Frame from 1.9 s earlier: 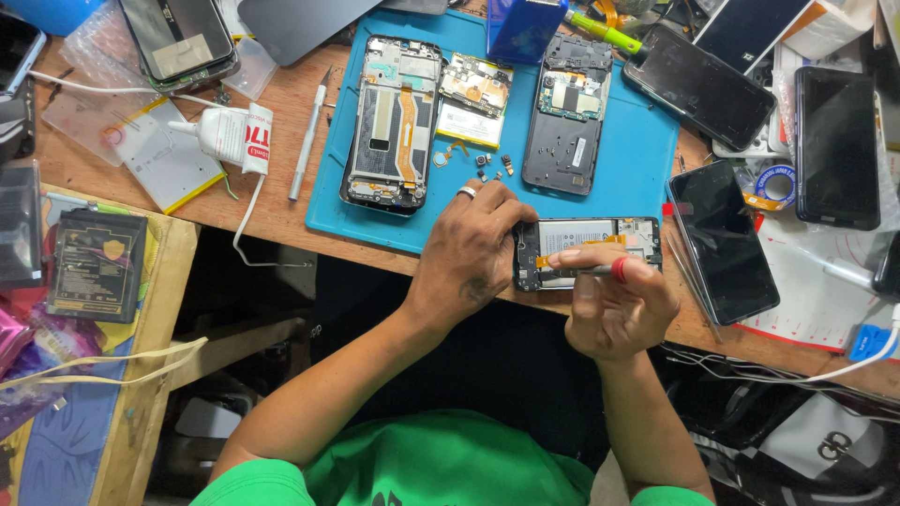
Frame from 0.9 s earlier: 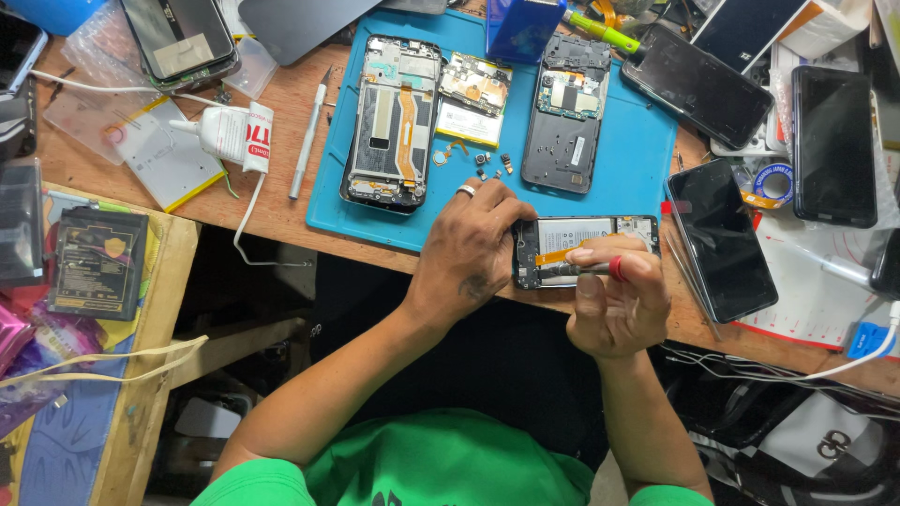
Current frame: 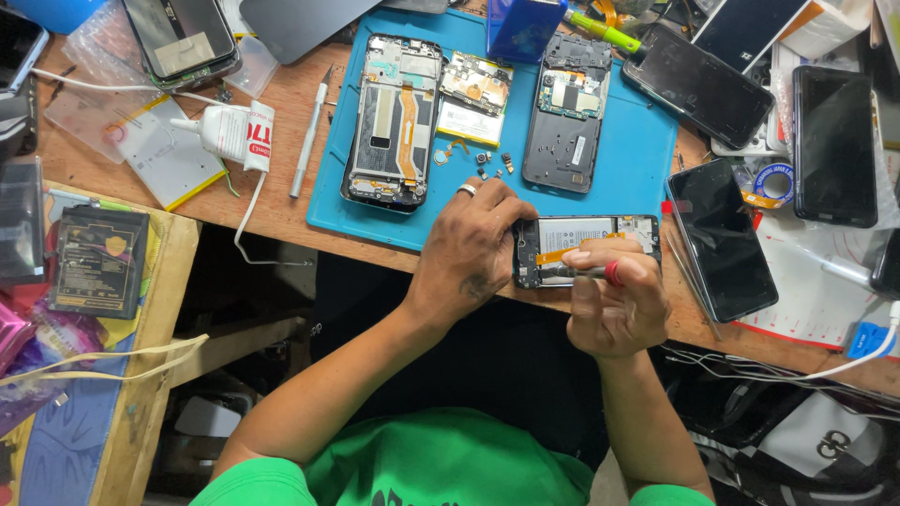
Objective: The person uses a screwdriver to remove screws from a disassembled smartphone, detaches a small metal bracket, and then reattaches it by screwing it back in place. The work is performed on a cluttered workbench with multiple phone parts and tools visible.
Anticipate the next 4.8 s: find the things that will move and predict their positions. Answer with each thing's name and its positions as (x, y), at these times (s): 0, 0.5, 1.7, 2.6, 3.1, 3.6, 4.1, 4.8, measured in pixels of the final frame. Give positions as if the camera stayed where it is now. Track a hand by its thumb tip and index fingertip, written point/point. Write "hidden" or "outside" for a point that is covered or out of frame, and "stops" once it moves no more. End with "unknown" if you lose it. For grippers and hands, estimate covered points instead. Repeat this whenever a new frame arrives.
red-capped screwdriver: (584, 273) (580, 271) (640, 261) (611, 266) (584, 271) (574, 277) (563, 276) (567, 281)
left hand: (506, 231)/(527, 216) (508, 231)/(527, 216) (544, 254)/(545, 249) (506, 240)/(537, 217) (492, 242)/(522, 213) stops
right hand: (574, 279)/(619, 261) (559, 284)/(622, 257) (624, 264)/(731, 254) (587, 271)/(678, 247) (561, 278)/(626, 251) (546, 279)/(614, 262) (546, 285)/(598, 256) (527, 293)/(602, 266)

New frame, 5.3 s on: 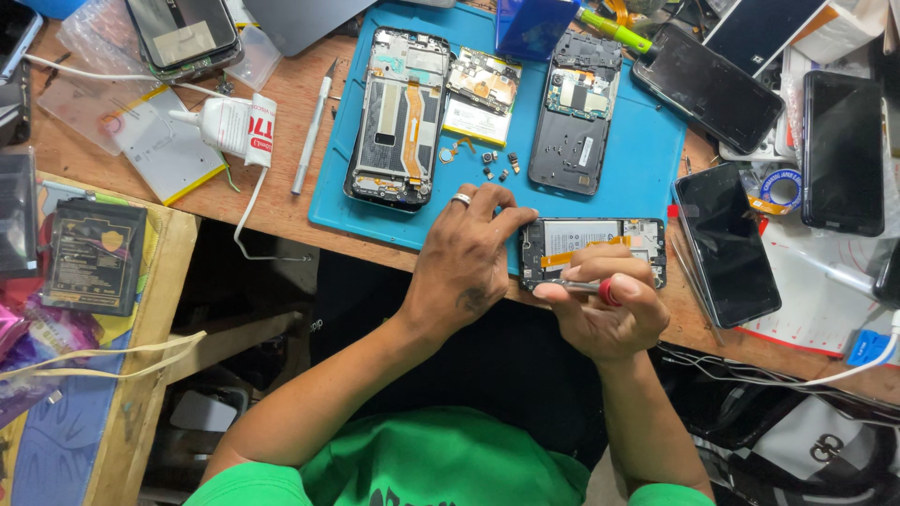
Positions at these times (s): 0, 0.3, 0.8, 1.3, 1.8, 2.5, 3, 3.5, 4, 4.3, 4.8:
red-capped screwdriver: (579, 287) (580, 283) (586, 274) (580, 278) (578, 281) (584, 267) (609, 256) (632, 257) stops
left hand: (499, 240)/(528, 212) (497, 243)/(529, 214) (499, 241)/(527, 214) (496, 243)/(525, 214) (497, 243)/(527, 213) (496, 244)/(527, 212) (509, 255)/(531, 244) (531, 290)/(531, 279) (522, 274)/(527, 272) (528, 285)/(533, 276) (515, 279)/(530, 275)
right hand: (542, 293)/(616, 270) (552, 298)/(620, 265) (570, 282)/(627, 259) (549, 291)/(613, 268) (549, 287)/(618, 264) (565, 284)/(629, 246) (588, 263)/(673, 234) (609, 265)/(714, 240) (618, 263)/(720, 243) stops

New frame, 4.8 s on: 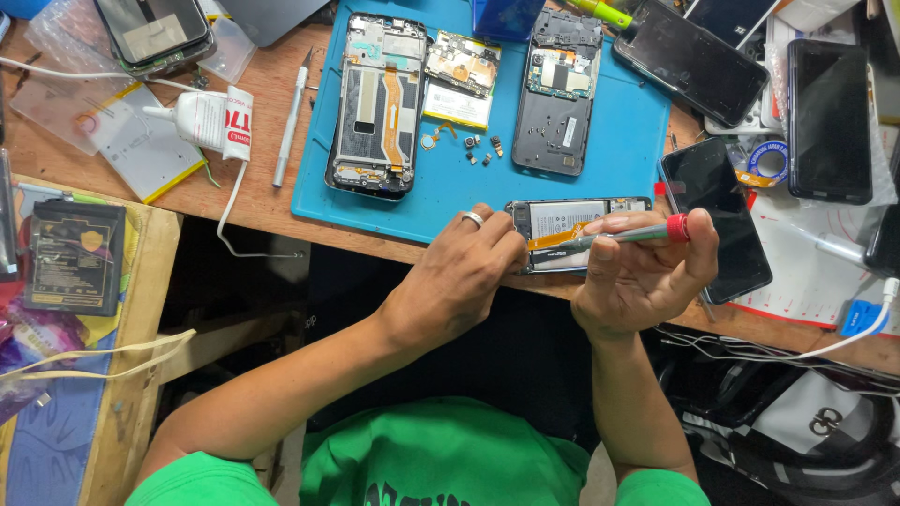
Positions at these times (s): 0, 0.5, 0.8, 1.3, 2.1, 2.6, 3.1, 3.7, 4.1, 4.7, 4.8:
red-capped screwdriver: (619, 236) (619, 236) (621, 237) (622, 237) (619, 237) (622, 236) (635, 237) (612, 243) (578, 249) (572, 267) (571, 266)
left hand: (497, 264)/(511, 259) (496, 263)/(513, 251) (490, 269)/(511, 257) (512, 267)/(508, 261) (513, 271)/(508, 261) (516, 268)/(512, 256) (540, 148)/(534, 140) (516, 283)/(532, 203) (507, 280)/(521, 203) (511, 278)/(518, 195) (511, 278)/(517, 195)
right hand: (601, 244)/(699, 213) (602, 245)/(702, 214) (602, 247)/(706, 216) (605, 246)/(707, 215) (603, 246)/(703, 216) (609, 242)/(702, 219) (621, 240)/(727, 217) (580, 253)/(673, 220) (558, 256)/(625, 228) (548, 262)/(611, 260) (550, 263)/(611, 257)

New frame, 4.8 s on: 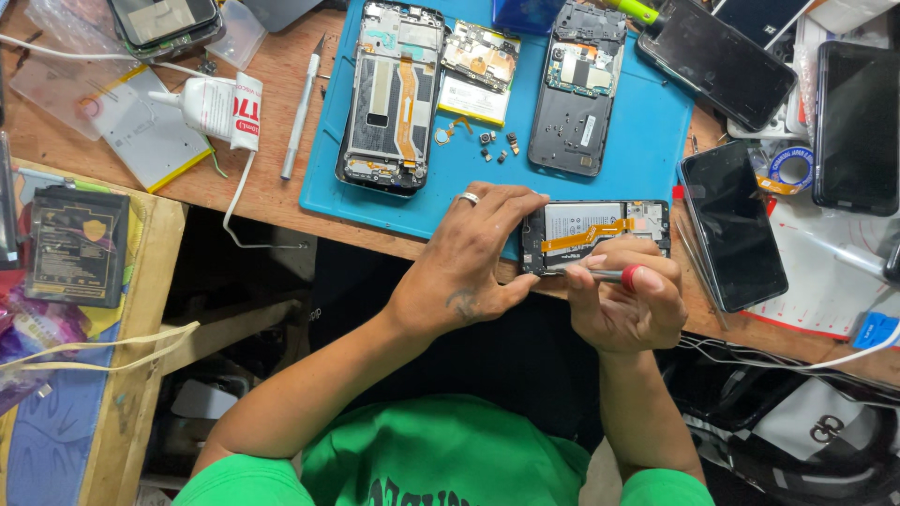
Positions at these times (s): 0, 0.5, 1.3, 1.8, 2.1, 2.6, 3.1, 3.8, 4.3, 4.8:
red-capped screwdriver: (596, 274) (588, 272) (596, 277) (594, 266) (598, 266) (600, 261) (600, 264) (632, 250) (664, 254) (668, 255)
opened smartphone with white battery: (595, 236) (593, 237) (596, 241) (596, 240) (598, 238) (599, 237) (598, 236) (597, 235) (609, 236) (615, 236)
left hand: (530, 283)/(542, 198) (530, 279)/(540, 198) (529, 285)/(546, 198) (530, 277)/(547, 201) (528, 281)/(546, 203) (531, 278)/(546, 206) (532, 277)/(546, 208) (530, 282)/(548, 210) (553, 280)/(548, 270) (536, 269)/(546, 257)
right hand: (572, 270)/(641, 268) (565, 272)/(621, 264) (566, 281)/(644, 267) (587, 277)/(637, 253) (590, 268)/(642, 248) (587, 283)/(651, 249) (584, 268)/(648, 240) (623, 259)/(699, 233) (666, 265)/(755, 246) (668, 263)/(749, 247)

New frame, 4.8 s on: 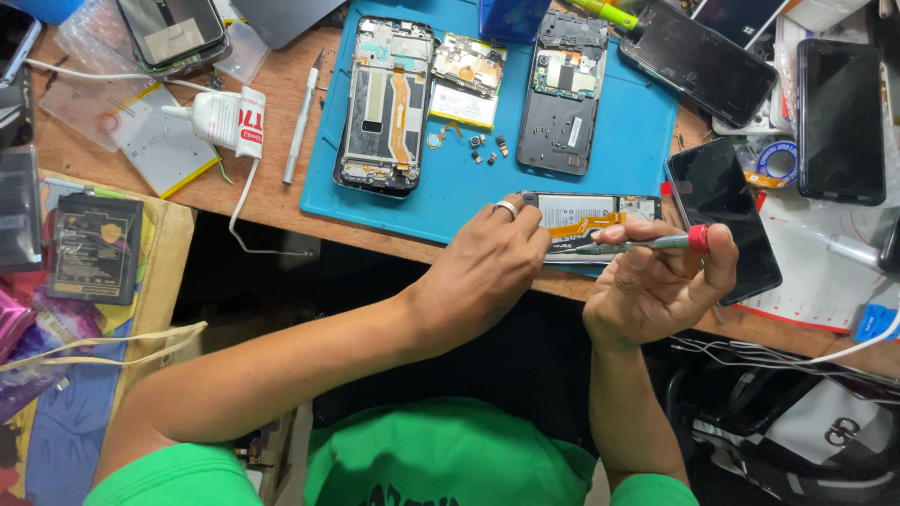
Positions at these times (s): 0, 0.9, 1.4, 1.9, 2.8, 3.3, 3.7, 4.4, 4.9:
red-capped screwdriver: (640, 245) (646, 245) (651, 246) (658, 244) (663, 239) (667, 234) (667, 229) (665, 233) (662, 235)
small black bracket: (530, 202) (530, 202) (530, 202) (530, 202) (534, 203) (560, 71) (584, 41) (575, 62) (558, 67)
left hand: (516, 263)/(524, 251) (530, 266)/(531, 252) (529, 145)/(554, 134) (531, 231)/(524, 188) (539, 244)/(531, 159) (556, 99)/(587, 6) (554, 47)/(576, 19) (526, 80)/(564, 43) (529, 205)/(549, 178)
right hand: (640, 253)/(716, 234) (647, 254)/(725, 234) (653, 254)/(730, 230) (669, 250)/(733, 216) (666, 240)/(703, 207) (664, 235)/(701, 203) (665, 233)/(702, 202) (659, 235)/(697, 207) (652, 241)/(682, 211)

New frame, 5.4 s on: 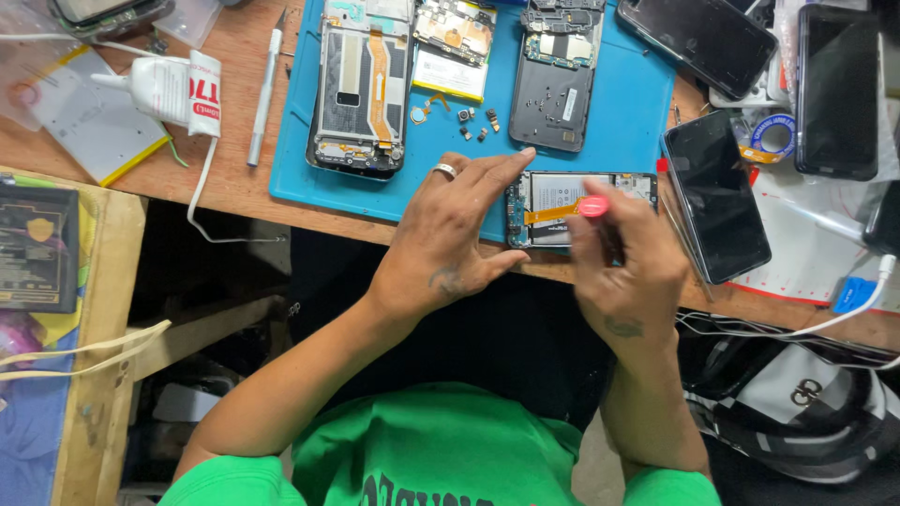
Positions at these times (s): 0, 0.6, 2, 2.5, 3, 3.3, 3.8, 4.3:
red-capped screwdriver: (602, 225) (554, 215) (536, 236) (536, 240) (532, 241) (540, 237) (638, 185) outside
orange flex cable: (565, 212) (565, 212) (581, 200) (581, 199) (578, 198) (577, 190) (605, 170) (620, 55)
left hand: (523, 265)/(527, 150) (519, 249)/(515, 150) (520, 254)/(518, 157) (504, 248)/(510, 193) (509, 252)/(506, 195) (509, 246)/(506, 192) (514, 245)/(514, 180) (519, 249)/(514, 188)
right hand: (576, 217)/(597, 189) (528, 223)/(547, 204) (528, 244)/(531, 204) (530, 240)/(532, 202) (538, 232)/(529, 200) (539, 234)/(540, 198) (624, 168)/(654, 132) (684, 2)/(696, 12)

